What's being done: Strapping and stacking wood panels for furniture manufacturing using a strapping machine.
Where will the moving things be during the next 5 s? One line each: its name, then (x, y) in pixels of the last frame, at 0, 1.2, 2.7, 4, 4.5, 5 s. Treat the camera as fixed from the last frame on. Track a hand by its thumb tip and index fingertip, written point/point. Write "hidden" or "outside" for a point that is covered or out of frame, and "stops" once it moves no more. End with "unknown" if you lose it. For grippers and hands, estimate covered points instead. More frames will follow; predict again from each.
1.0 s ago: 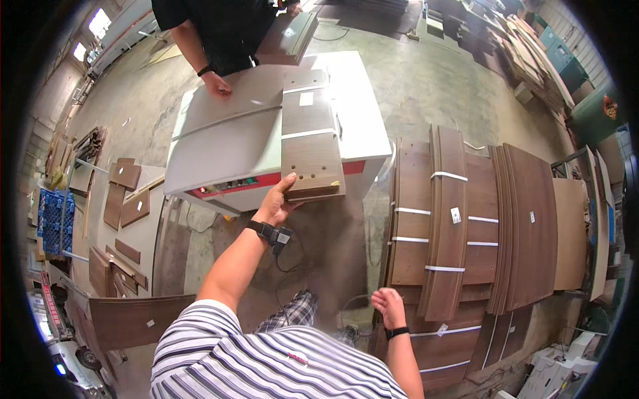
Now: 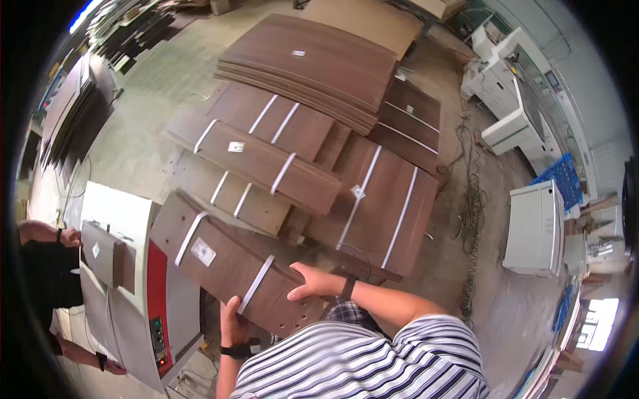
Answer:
long brown wood panel bundle with two white straps: (232, 265) (401, 115) hidden (397, 119) stops
left hand: (235, 295)/(238, 280) (306, 260)/(305, 261) unknown
right hand: (292, 296)/(288, 267) (409, 128)/(403, 133) (261, 291)/(263, 291) (308, 274)/(310, 272) (293, 282)/(295, 283) (191, 269)/(194, 271)

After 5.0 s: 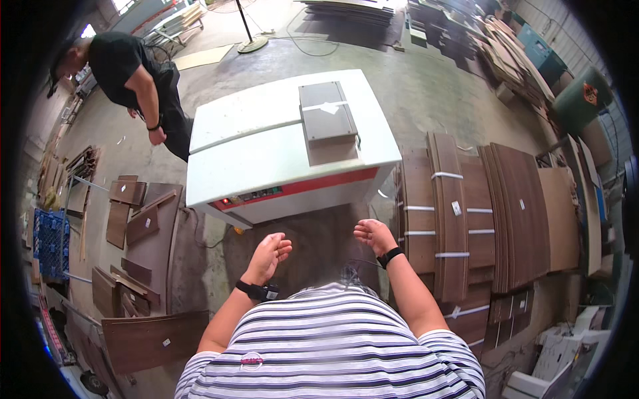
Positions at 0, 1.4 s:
left hand: (277, 233)/(283, 233) (311, 121)/(316, 130)
right hand: (365, 219)/(361, 221) (355, 126)/(359, 131)

